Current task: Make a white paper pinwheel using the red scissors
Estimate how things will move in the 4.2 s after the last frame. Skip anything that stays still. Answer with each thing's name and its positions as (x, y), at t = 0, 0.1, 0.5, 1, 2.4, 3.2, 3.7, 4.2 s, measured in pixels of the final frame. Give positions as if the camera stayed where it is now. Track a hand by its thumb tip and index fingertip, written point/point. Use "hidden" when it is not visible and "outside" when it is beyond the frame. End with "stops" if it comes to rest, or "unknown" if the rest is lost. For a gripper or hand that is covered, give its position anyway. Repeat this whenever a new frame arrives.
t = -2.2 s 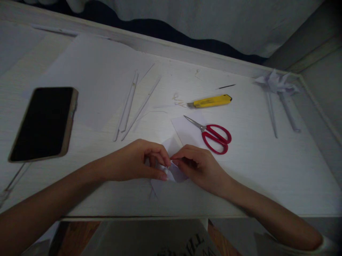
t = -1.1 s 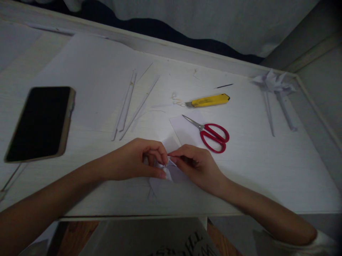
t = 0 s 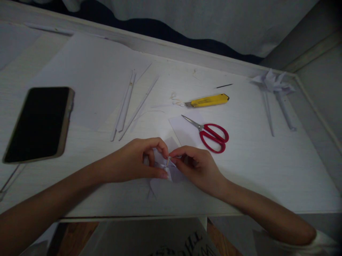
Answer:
left hand: (169, 178)/(166, 159) (169, 177)/(167, 159) (169, 176)/(169, 162) (168, 178)/(169, 164) (168, 178)/(169, 164) (168, 179)/(169, 165) (168, 176)/(169, 165) (167, 178)/(168, 168)

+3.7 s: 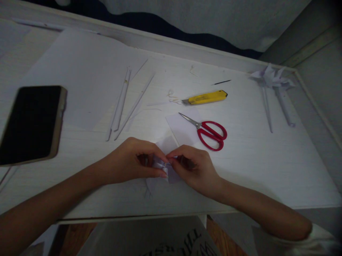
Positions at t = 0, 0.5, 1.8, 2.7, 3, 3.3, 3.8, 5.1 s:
left hand: (164, 176)/(166, 165) (164, 178)/(165, 167) (164, 177)/(165, 169) (160, 181)/(165, 170) (161, 179)/(165, 169) (162, 178)/(165, 168) (162, 179)/(165, 169) (163, 180)/(166, 172)

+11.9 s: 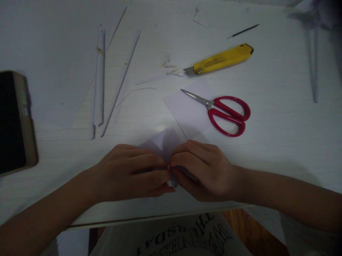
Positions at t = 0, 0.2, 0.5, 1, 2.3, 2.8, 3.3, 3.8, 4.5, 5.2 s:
left hand: (168, 186)/(166, 179) (169, 183)/(166, 178) (169, 185)/(168, 173) (168, 180)/(165, 165) (163, 176)/(165, 170) (168, 179)/(168, 160) (170, 178)/(168, 158) (168, 177)/(169, 165) (169, 175)/(167, 162) (170, 175)/(164, 165)

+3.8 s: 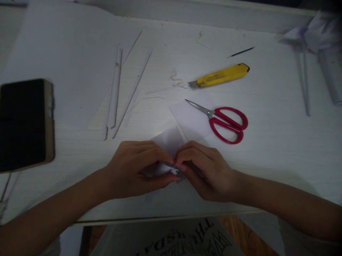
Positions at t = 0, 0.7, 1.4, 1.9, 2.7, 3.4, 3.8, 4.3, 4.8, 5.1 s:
partly folded white paper pinwheel: (172, 157) (172, 158) (173, 162) (171, 163) (167, 164) (170, 164) (170, 162) (171, 164) (170, 176) (170, 185)
left hand: (172, 177)/(174, 166) (173, 175)/(171, 163) (174, 175)/(169, 165) (174, 175)/(173, 163) (168, 175)/(170, 163) (163, 184)/(173, 169) (166, 180)/(174, 166) (166, 181)/(180, 167) (165, 185)/(178, 177) (161, 193)/(173, 186)
right hand: (183, 169)/(176, 167) (182, 171)/(176, 164) (182, 172)/(175, 167) (183, 167)/(176, 166) (193, 142)/(189, 132) (188, 149)/(184, 131) (187, 149)/(186, 142) (188, 153)/(179, 146) (189, 171)/(181, 169) (192, 187)/(186, 182)

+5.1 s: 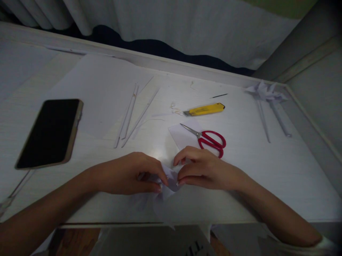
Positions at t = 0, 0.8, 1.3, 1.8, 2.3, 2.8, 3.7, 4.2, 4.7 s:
left hand: (159, 192)/(169, 188) (161, 199)/(165, 189) (164, 194)/(160, 181) (165, 194)/(158, 182) (166, 194)/(164, 175) (165, 192)/(166, 183) (165, 191)/(164, 182) (165, 191)/(164, 182) (166, 191)/(165, 176)
right hand: (183, 185)/(179, 184) (177, 176)/(170, 174) (178, 176)/(169, 173) (178, 177)/(170, 174) (179, 176)/(170, 173) stops

